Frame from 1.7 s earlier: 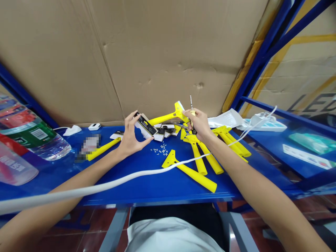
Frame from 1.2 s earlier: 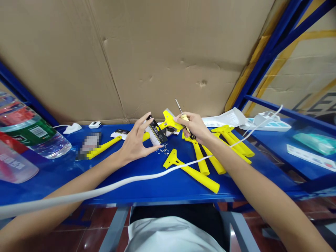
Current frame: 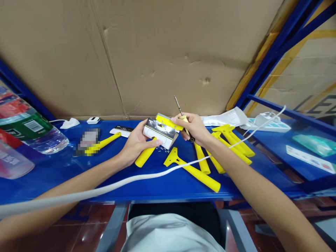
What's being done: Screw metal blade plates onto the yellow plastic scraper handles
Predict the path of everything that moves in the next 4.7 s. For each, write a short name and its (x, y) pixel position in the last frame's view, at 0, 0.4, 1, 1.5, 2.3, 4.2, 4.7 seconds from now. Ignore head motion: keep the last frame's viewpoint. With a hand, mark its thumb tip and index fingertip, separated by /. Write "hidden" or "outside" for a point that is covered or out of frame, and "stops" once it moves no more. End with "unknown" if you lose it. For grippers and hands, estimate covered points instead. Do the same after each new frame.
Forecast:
small yellow-handled screwdriver: (184, 119) (180, 122) (180, 124) (177, 126) (183, 117) (176, 144) (181, 123)
yellow scraper with fitted blade: (152, 144) (150, 146) (146, 148) (144, 158) (152, 138) hidden (116, 146)
black and white cardboard blade sleeve: (160, 132) (158, 131) (160, 132) (155, 133) (165, 123) hidden (137, 139)
yellow plastic scraper handle: (191, 169) (191, 169) (191, 169) (191, 169) (191, 169) (190, 173) (186, 162)
left hand: (164, 142)/(157, 120) (164, 139)/(160, 131) (156, 126)/(156, 137) (162, 144)/(169, 153) (162, 137)/(152, 119) unknown
right hand: (171, 120)/(175, 124) (170, 121)/(170, 130) (171, 139)/(162, 118) (165, 133)/(165, 129) (173, 119)/(172, 117) (172, 160)/(169, 147) (171, 131)/(175, 127)

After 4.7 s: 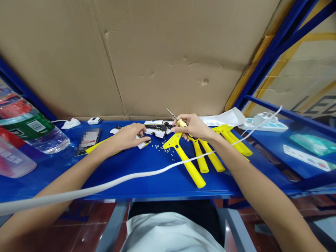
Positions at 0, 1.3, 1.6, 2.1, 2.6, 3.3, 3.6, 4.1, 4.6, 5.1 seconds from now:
small yellow-handled screwdriver: (181, 123) (192, 110) (189, 111) (200, 112) (193, 123) (199, 111) (198, 110) (178, 125) (176, 126) (176, 127)
black and white cardboard blade sleeve: (138, 139) (132, 132) stops
yellow plastic scraper handle: (185, 160) (164, 137) (157, 139) (144, 137) (149, 142) (151, 142) (151, 145) (145, 151) (143, 149) (145, 154)
yellow plastic clamp plate: hidden hidden hidden hidden (188, 124) (189, 116) (185, 111) (169, 132) (171, 136) (159, 132)
metal blade plate: hidden hidden hidden hidden hidden (193, 111) (190, 106) (172, 125) (179, 136) (180, 140)
left hand: (149, 138)/(145, 133) (164, 140)/(161, 140) (161, 133)/(161, 136) (152, 123)/(158, 128) (156, 128)/(161, 133) (157, 129)/(161, 135) (160, 131)/(161, 138) (164, 134)/(155, 141) (161, 133)/(156, 133) (167, 142)/(163, 136)
right hand: (171, 131)/(174, 127) (178, 109)/(185, 110) (175, 110)/(180, 112) (190, 117)/(193, 114) (190, 127)/(189, 122) (191, 114)/(193, 112) (185, 110)/(192, 110) (166, 128)/(173, 129) (166, 131)/(165, 128) (165, 134)/(168, 136)

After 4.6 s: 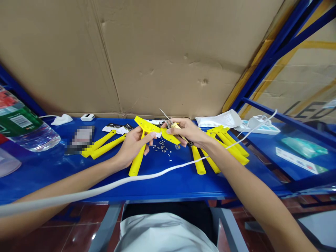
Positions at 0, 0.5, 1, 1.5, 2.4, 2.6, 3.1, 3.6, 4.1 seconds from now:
small yellow-handled screwdriver: (175, 126) (175, 127) (173, 131) (174, 131) (174, 128) (173, 131) stops
yellow plastic scraper handle: (140, 150) (142, 155) (142, 157) (143, 160) (142, 165) stops
yellow plastic clamp plate: (170, 137) (157, 132) (161, 136) (160, 139) (162, 147) stops
metal blade plate: (177, 137) (179, 141) (180, 145) (177, 142) (166, 134) (164, 135) (164, 136) (165, 136) (170, 142)
left hand: (159, 133)/(154, 133) (165, 142)/(161, 136) (162, 136)/(159, 144) (164, 138)/(160, 150) (165, 147)/(161, 156) (166, 148)/(163, 157) (166, 149)/(163, 157) (164, 146)/(164, 152) (164, 144)/(167, 148)
right hand: (165, 132)/(163, 128) (163, 135)/(166, 136) (161, 137)/(171, 144) (161, 137)/(169, 142) (160, 133)/(164, 133) (158, 135)/(163, 137) (158, 136)/(163, 138) (159, 136)/(163, 139) (159, 138)/(165, 142)

